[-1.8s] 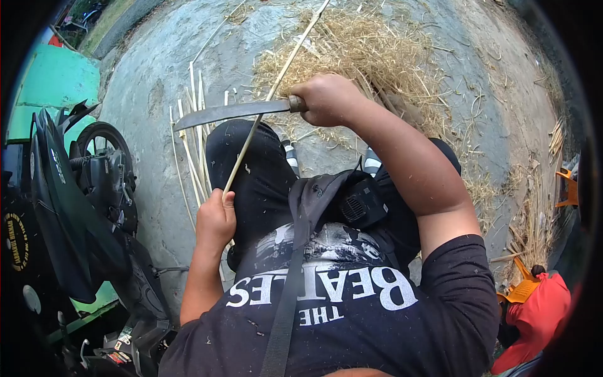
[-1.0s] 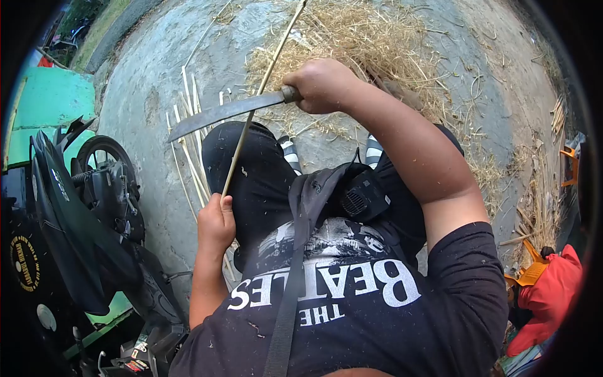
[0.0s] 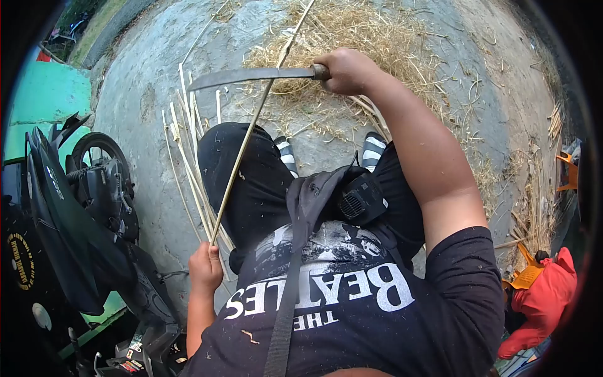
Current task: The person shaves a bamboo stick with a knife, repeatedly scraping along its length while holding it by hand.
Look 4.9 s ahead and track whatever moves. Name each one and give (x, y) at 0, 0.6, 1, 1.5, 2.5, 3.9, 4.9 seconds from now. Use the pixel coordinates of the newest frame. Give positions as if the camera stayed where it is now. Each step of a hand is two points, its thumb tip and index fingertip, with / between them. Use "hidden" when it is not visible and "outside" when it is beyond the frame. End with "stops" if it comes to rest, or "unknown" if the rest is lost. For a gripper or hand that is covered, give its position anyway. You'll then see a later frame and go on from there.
long knife with wooden handle: (264, 73) (273, 46) (275, 40) (287, 28) (327, 6) outside (269, 47)
left hand: (216, 245)/(214, 255) (216, 243)/(212, 249) (215, 238)/(211, 244) (209, 252)/(207, 260) (204, 253)/(200, 257) (212, 252)/(214, 256) (222, 229)/(217, 238)
right hand: (326, 80)/(322, 76) (331, 64)/(328, 60) (332, 58)/(329, 59) (336, 50)/(340, 51) (358, 38)/(357, 37) (372, 35)/(370, 29) (328, 75)/(320, 71)

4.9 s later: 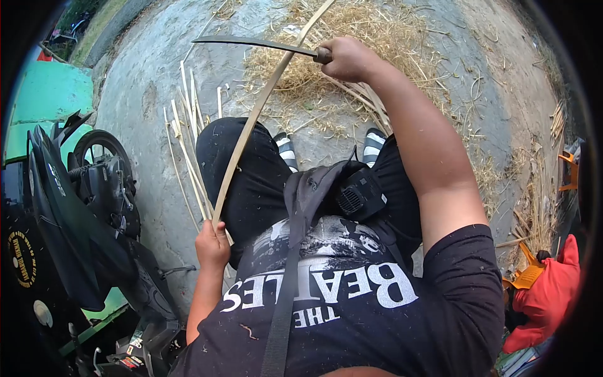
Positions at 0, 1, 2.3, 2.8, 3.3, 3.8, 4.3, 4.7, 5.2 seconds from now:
long knife with wooden handle: (268, 43) (267, 35) (276, 39) (310, 6) outside outside outside (278, 34) (281, 36)
long bamboo strip: (259, 104) (258, 95) (269, 101) (264, 99) (270, 98) (267, 103) (261, 89) (262, 94) (268, 102)
left hand: (221, 224)/(217, 234) (213, 225)/(211, 237) (216, 232)/(212, 242) (212, 231)/(208, 243) (208, 232)/(203, 243) (204, 232)/(202, 244) (206, 227)/(211, 244) (205, 225)/(208, 241) (208, 225)/(204, 239)
right hand: (326, 70)/(318, 66) (337, 53)/(330, 48) (346, 54)/(340, 50) (358, 39)/(358, 37) (373, 38)/(369, 34) (374, 34)/(370, 30) (360, 37)/(362, 37) (343, 57)/(334, 50) (342, 60)/(333, 54)

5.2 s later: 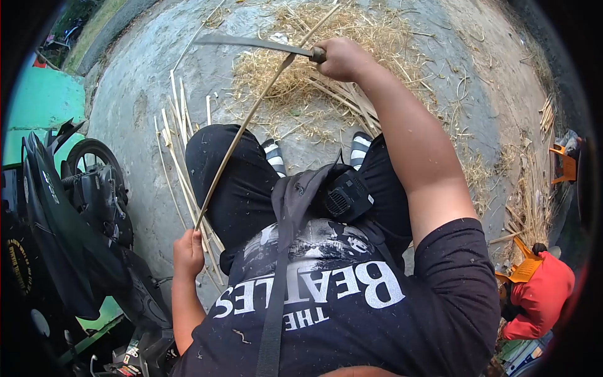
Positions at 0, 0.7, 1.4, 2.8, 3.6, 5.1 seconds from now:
long knife with wooden handle: (266, 44) (266, 51) (291, 24) (279, 52) (276, 70) (314, 24)
long bamboo strip: (254, 108) (254, 107) (251, 104) (249, 120) (254, 122) (247, 129)
left hand: (198, 230)/(195, 244) (193, 229)/(192, 243) (193, 228)/(191, 245) (187, 242)/(186, 256) (185, 238)/(182, 252) (179, 249)/(176, 264)
right hand: (325, 65)/(316, 60) (327, 64)/(321, 57) (341, 53)/(334, 46) (339, 64)/(331, 58) (336, 63)/(330, 58) (353, 54)/(351, 52)

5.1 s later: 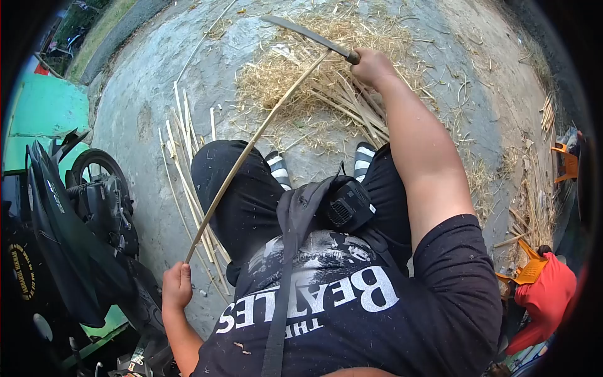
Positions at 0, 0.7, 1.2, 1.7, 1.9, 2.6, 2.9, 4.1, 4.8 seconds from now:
long knife with wooden handle: (315, 37) (252, 91) (259, 74) (261, 58) (248, 86) (253, 69) (234, 105) (251, 88) (286, 38)
long bamboo strip: (252, 143) (256, 113) (262, 119) (257, 116) (259, 118) (250, 110) (247, 116) (255, 125) (261, 122)
left hand: (186, 261)/(184, 276) (213, 236)/(213, 249) (216, 234)/(213, 247) (218, 231)/(215, 244) (217, 233)/(213, 246) (216, 229)/(215, 242) (217, 228)/(216, 240) (214, 244)/(213, 259) (218, 239)/(214, 251)
right hand: (355, 66)/(353, 64) (316, 86)/(312, 82) (318, 91)/(312, 87) (311, 89)/(308, 85) (309, 94)/(307, 88) (307, 89)/(304, 83) (293, 97)/(292, 92) (312, 91)/(311, 89) (332, 71)/(326, 67)

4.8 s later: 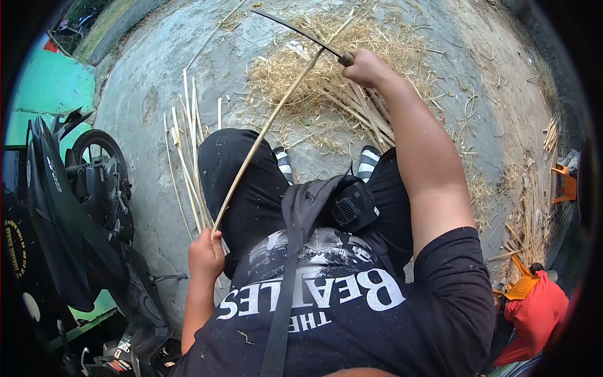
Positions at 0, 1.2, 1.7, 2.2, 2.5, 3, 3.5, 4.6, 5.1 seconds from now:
long knife with wooden handle: (305, 35) (339, 24) (269, 97) (240, 120) (235, 98) (226, 116) (247, 71) (245, 103) (259, 66)
long bamboo strip: (272, 116) (280, 113) (274, 110) (256, 99) (250, 99) (260, 100) (259, 97) (270, 102) (269, 97)
left hand: (219, 230)/(214, 242) (219, 227)/(212, 238) (215, 226)/(214, 240) (221, 210)/(222, 227) (218, 209)/(220, 226) (221, 211)/(219, 227) (222, 212)/(219, 227) (226, 208)/(218, 221) (224, 204)/(217, 219)
right hand: (348, 72)/(342, 68) (369, 61)/(366, 56) (335, 95)/(328, 89) (306, 114)/(302, 107) (299, 110)/(295, 102) (292, 110)/(287, 105) (306, 93)/(302, 87) (309, 104)/(306, 99) (316, 90)/(315, 76)

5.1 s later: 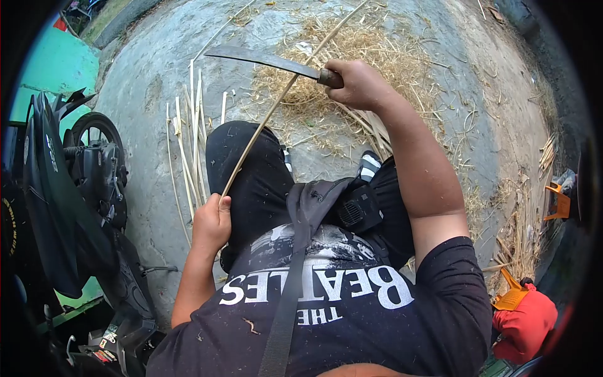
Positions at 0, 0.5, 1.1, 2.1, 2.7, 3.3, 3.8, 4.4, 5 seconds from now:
long knife with wooden handle: (277, 62) (264, 55) (285, 68) (281, 89) (270, 87) (264, 81) (245, 115) (267, 110) (326, 45)
long bamboo strip: (283, 93) (287, 86) (308, 105) (289, 130) (273, 143) (293, 125) (291, 102) (292, 74) (310, 105)
left hand: (229, 195)/(220, 211) (228, 197)/(221, 210) (230, 211)/(210, 205) (302, 232)/(298, 227) outside (220, 224)/(209, 209) (224, 204)/(216, 209) (218, 178)/(212, 193) (221, 197)/(207, 191)
right hand: (330, 91)/(329, 78) (305, 109)/(307, 98) (297, 116)/(291, 100) (298, 130)/(294, 118) (294, 131)/(288, 118) (294, 132)/(290, 117) (308, 130)/(299, 100) (325, 120)/(325, 110) (327, 103)/(315, 83)

